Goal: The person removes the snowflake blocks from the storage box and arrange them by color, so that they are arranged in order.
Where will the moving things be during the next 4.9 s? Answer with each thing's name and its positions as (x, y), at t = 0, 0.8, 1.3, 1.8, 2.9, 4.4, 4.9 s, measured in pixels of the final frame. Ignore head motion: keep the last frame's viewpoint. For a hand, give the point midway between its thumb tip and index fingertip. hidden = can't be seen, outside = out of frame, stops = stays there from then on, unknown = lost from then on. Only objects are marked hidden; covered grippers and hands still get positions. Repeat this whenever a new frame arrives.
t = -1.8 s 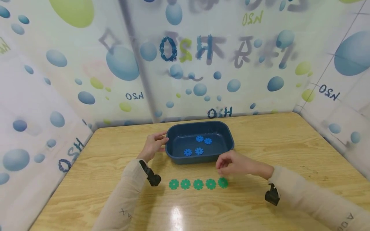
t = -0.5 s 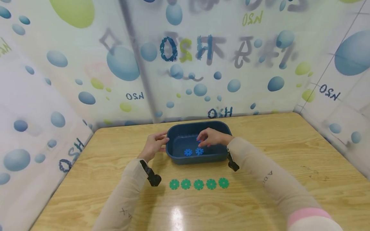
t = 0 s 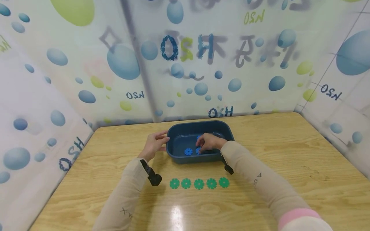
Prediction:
blue snowflake block: (199, 151) (201, 150) (199, 147) (196, 156) (175, 197) stops
right hand: (195, 150) (198, 149) (196, 144) (192, 154) (171, 193) (198, 144) (204, 137)

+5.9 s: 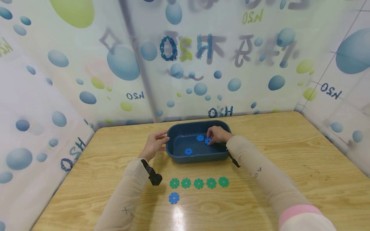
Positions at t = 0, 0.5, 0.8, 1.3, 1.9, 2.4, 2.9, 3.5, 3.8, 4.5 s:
blue snowflake block: (208, 141) (206, 137) (206, 142) (199, 175) (189, 192) (187, 195) stops
right hand: (206, 141) (202, 134) (203, 140) (195, 171) (184, 189) (182, 192) (183, 183) (184, 147) (183, 144) (184, 148)

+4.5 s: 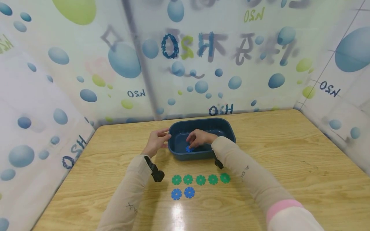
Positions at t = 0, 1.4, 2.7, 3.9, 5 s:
blue snowflake block: (189, 150) (189, 149) (198, 138) (202, 179) (203, 192)
right hand: (185, 145) (188, 149) (196, 137) (199, 176) (199, 189)

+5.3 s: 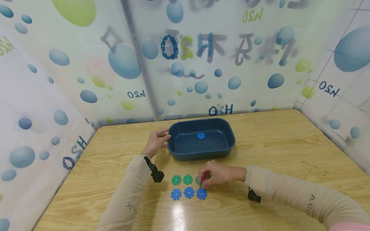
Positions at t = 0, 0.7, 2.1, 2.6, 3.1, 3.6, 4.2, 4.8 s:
right hand: (198, 186) (198, 136) (196, 136) (197, 136) (196, 139) (198, 143) (199, 140) (199, 139)

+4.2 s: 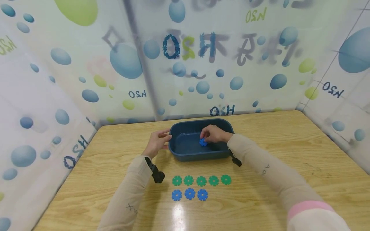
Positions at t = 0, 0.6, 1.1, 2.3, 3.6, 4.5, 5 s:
blue snowflake block: (204, 142) (203, 143) (206, 150) (215, 189) (216, 193) stops
right hand: (201, 140) (200, 140) (203, 148) (211, 186) (208, 145) (208, 148) (209, 150)

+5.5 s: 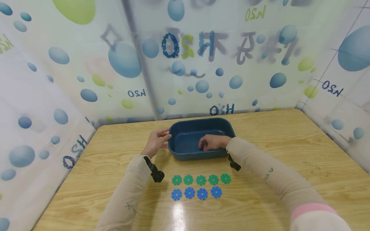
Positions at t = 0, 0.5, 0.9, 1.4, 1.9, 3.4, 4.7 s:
blue snowflake block: hidden (196, 152) (198, 148) (198, 147) (199, 147) (219, 155) (230, 191)
right hand: (199, 150) (195, 150) (196, 148) (196, 146) (197, 147) (216, 153) (224, 188)

